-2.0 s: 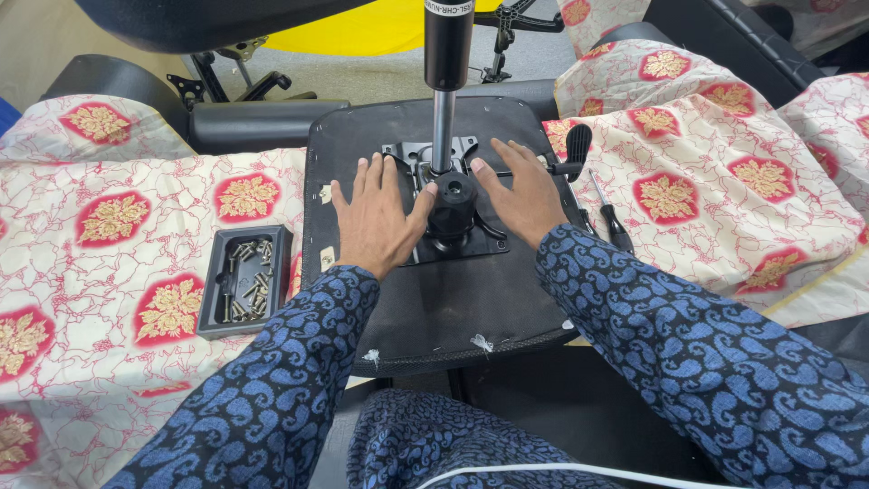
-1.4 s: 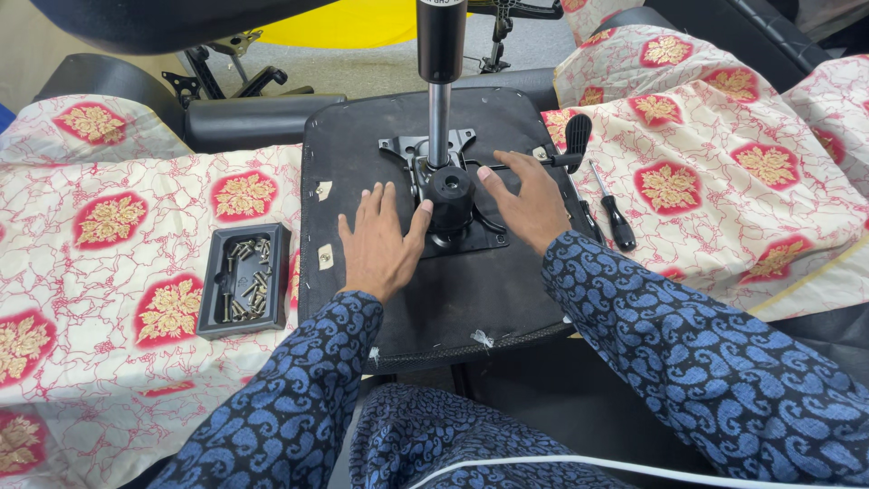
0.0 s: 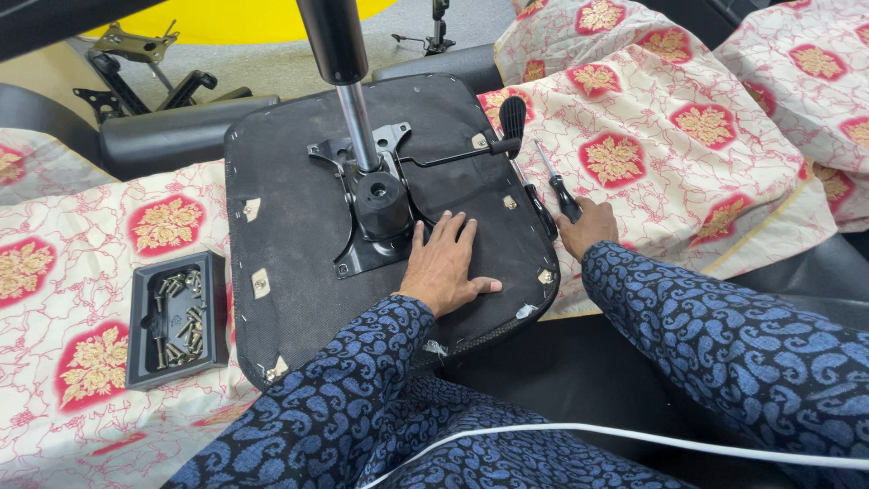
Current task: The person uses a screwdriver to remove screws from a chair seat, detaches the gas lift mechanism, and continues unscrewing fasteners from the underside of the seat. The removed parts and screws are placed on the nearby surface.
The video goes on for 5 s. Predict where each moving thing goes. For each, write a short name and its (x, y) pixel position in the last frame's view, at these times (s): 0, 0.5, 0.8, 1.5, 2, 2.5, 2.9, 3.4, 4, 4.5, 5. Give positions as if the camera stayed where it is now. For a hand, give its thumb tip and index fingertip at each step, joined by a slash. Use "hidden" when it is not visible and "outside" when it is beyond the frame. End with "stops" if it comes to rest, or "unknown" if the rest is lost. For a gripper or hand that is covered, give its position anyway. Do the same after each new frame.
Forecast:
black-handled screwdriver: (559, 187) (583, 176) (585, 148) (487, 207) (449, 208) (444, 203) (445, 195) (442, 196) (441, 197) (437, 196) (431, 199)
left hand: (501, 292)/(468, 221) (493, 290)/(461, 219) (472, 288)/(439, 226) (459, 297)/(428, 240) stops
right hand: (556, 218)/(578, 202) (595, 181)/(597, 202) (609, 170)/(597, 182) (510, 169)/(521, 173) (456, 170)/(484, 141) (464, 164)/(471, 120) (465, 137)/(466, 118) (472, 143)/(464, 130) (474, 148)/(459, 129) (461, 151)/(457, 126) (441, 151)/(443, 129)

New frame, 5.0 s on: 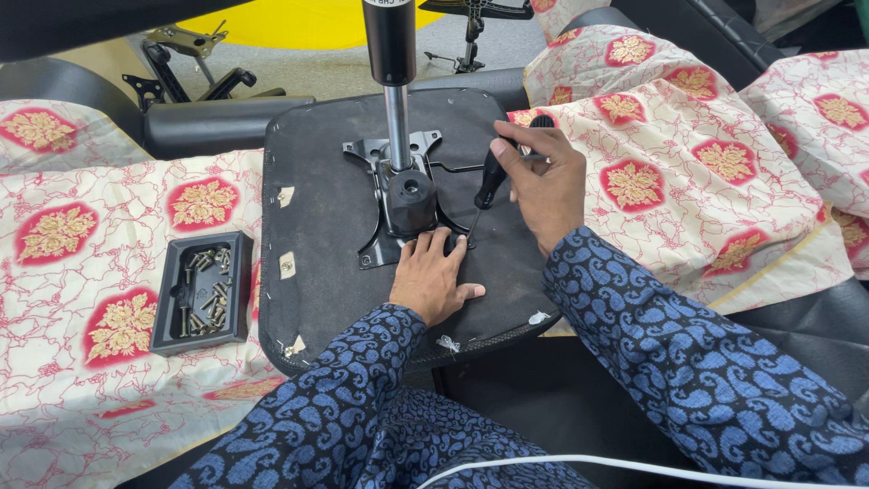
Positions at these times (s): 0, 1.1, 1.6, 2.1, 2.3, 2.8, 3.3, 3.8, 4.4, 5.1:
right hand: (495, 148)/(497, 129) (513, 137)/(517, 127) (519, 136)/(519, 130) (523, 138)/(515, 127) (524, 133)/(524, 127) (526, 139)/(521, 131) (527, 148)/(512, 128) (519, 148)/(501, 127) (521, 147)/(509, 127) (517, 145)/(509, 124)

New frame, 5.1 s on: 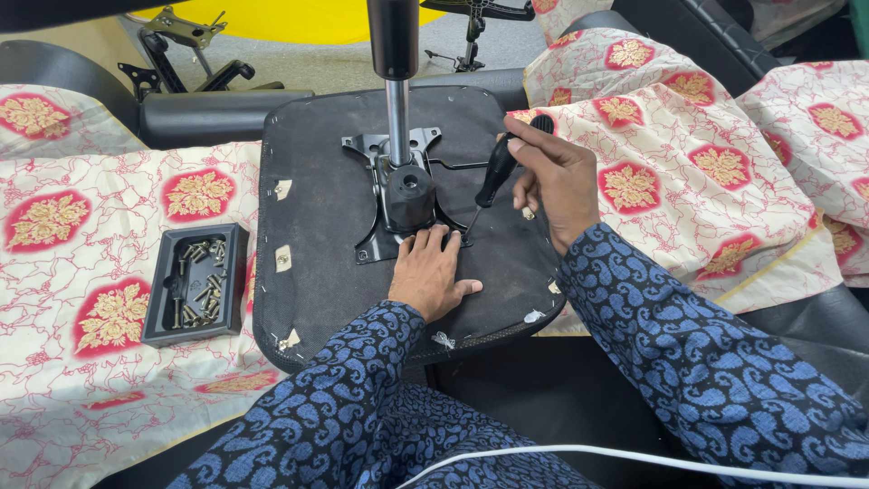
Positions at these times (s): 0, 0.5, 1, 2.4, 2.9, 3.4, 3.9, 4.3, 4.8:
black-handled screwdriver: (492, 185) (492, 184) (501, 186) (494, 187) (490, 187) (488, 186) (428, 193) (376, 210) (368, 216)
left hand: (481, 287)/(454, 233) (477, 270)/(458, 237) (471, 245)/(460, 240) (457, 256)/(452, 244) (458, 266)/(450, 237) (456, 268)/(447, 237) (371, 263)/(356, 245) (368, 263)/(359, 252) (367, 259)/(362, 253)
right hand: (513, 147)/(505, 125) (500, 147)/(504, 124) (513, 145)/(512, 134) (508, 163)/(509, 137) (505, 148)/(506, 133) (492, 165)/(503, 132) (447, 162)/(456, 123) (378, 188)/(376, 151) (365, 193)/(360, 160)

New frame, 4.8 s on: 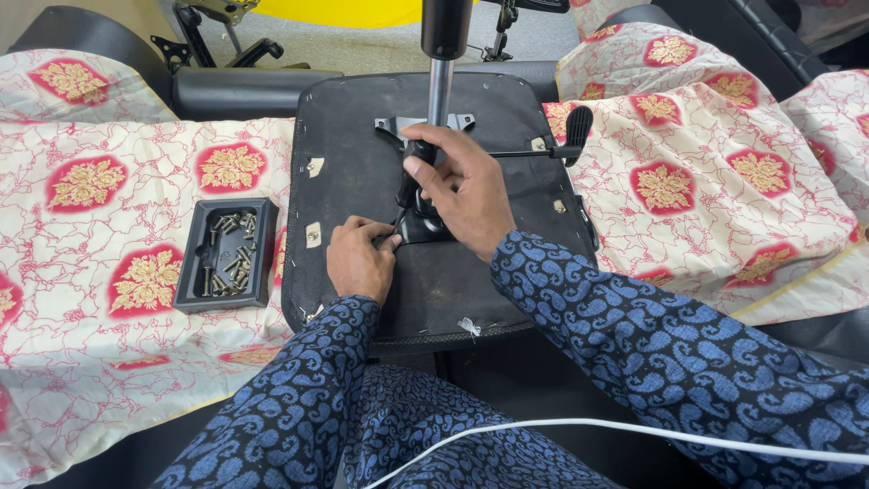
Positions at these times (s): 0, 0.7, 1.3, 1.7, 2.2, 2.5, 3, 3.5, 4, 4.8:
left hand: (397, 238)/(392, 232) (400, 241)/(394, 234) (400, 246)/(394, 234) (401, 250)/(397, 234) stops
right hand: (407, 167)/(403, 134) (411, 155)/(412, 143) (404, 157)/(404, 134) (418, 158)/(406, 136) (424, 151)/(420, 129) (431, 148)/(422, 132) (430, 146)/(413, 129) (419, 152)/(408, 125) (411, 153)/(406, 136) (429, 146)/(414, 125)

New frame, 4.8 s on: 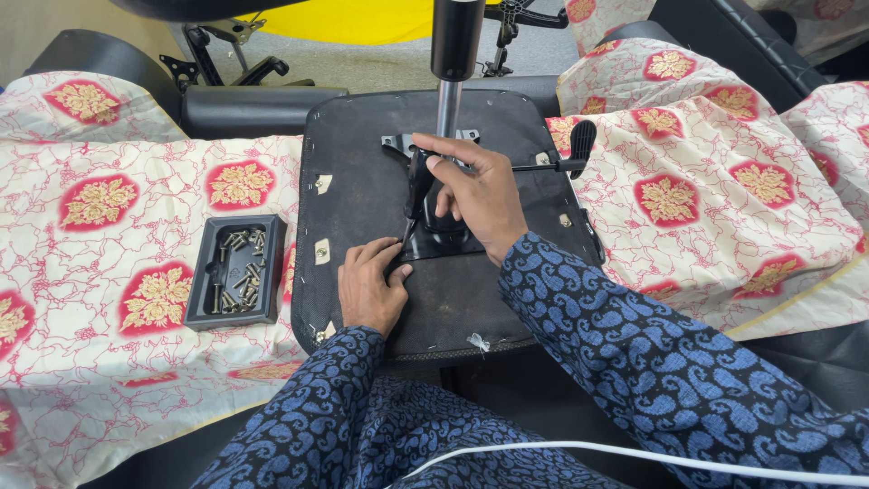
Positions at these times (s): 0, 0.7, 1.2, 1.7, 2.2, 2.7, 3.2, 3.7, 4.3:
right hand: (431, 163)/(416, 143) (413, 161)/(406, 149) (433, 160)/(415, 139) (433, 160)/(415, 140) (426, 157)/(406, 143) (427, 158)/(406, 139) (446, 157)/(420, 138) (431, 158)/(415, 136) (428, 160)/(416, 136)

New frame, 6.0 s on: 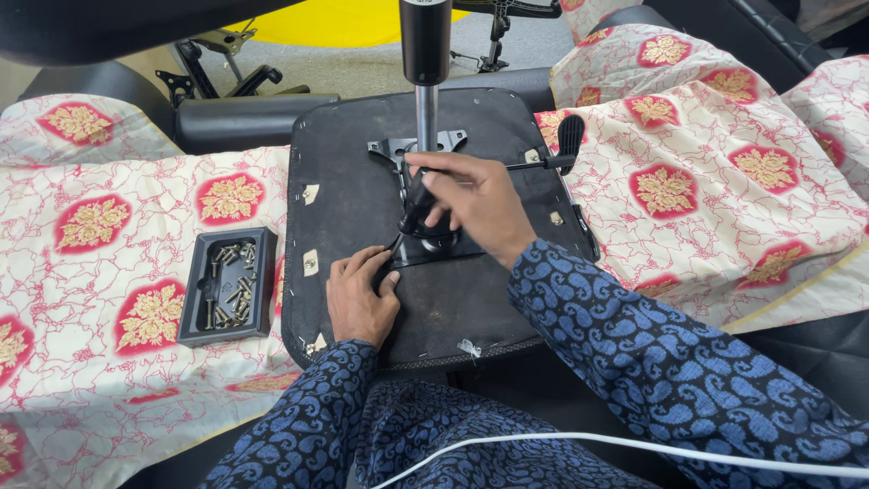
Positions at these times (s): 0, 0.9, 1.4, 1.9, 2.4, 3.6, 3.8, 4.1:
black-handled screwdriver: (414, 212) (603, 176) (626, 193) (614, 205) hidden (620, 218) stops
chair gas lift mechanism with plate, lever and base: (428, 187) (428, 187) (428, 187) (428, 187) (454, 187) (431, 198) (405, 196) (313, 193)
left hand: (395, 276)/(387, 254) (395, 266)/(386, 258) (400, 264)/(389, 257) (413, 182)/(387, 170) (489, 38)/(429, 21) (444, 31)/outside (407, 28)/outside (287, 30)/outside
right hand: (426, 182)/(408, 161) (671, 179)/(659, 178) (656, 220)/(640, 213) (639, 221)/(631, 220) (584, 158)/(616, 144) (571, 155)/(577, 153) (550, 155)/(558, 153) (468, 162)/(479, 160)

